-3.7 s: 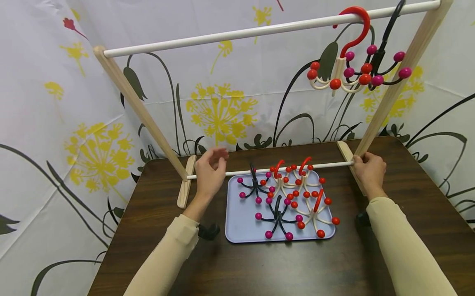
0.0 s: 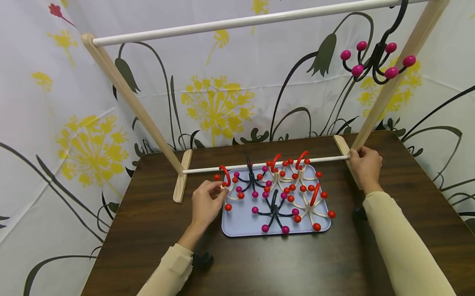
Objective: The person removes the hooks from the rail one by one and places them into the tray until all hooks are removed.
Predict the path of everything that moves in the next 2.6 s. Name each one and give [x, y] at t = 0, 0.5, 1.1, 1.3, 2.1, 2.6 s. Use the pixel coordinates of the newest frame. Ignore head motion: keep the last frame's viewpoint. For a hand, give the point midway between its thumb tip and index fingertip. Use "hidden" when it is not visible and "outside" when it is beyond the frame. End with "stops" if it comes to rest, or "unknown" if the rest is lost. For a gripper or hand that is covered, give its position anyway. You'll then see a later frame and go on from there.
left hand: [217, 186] [227, 186] [225, 183] [213, 179] [315, 92] [368, 49]

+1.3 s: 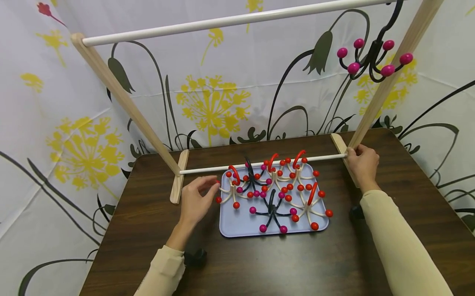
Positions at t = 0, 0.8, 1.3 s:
left hand: [210, 180] [312, 91] [364, 46]

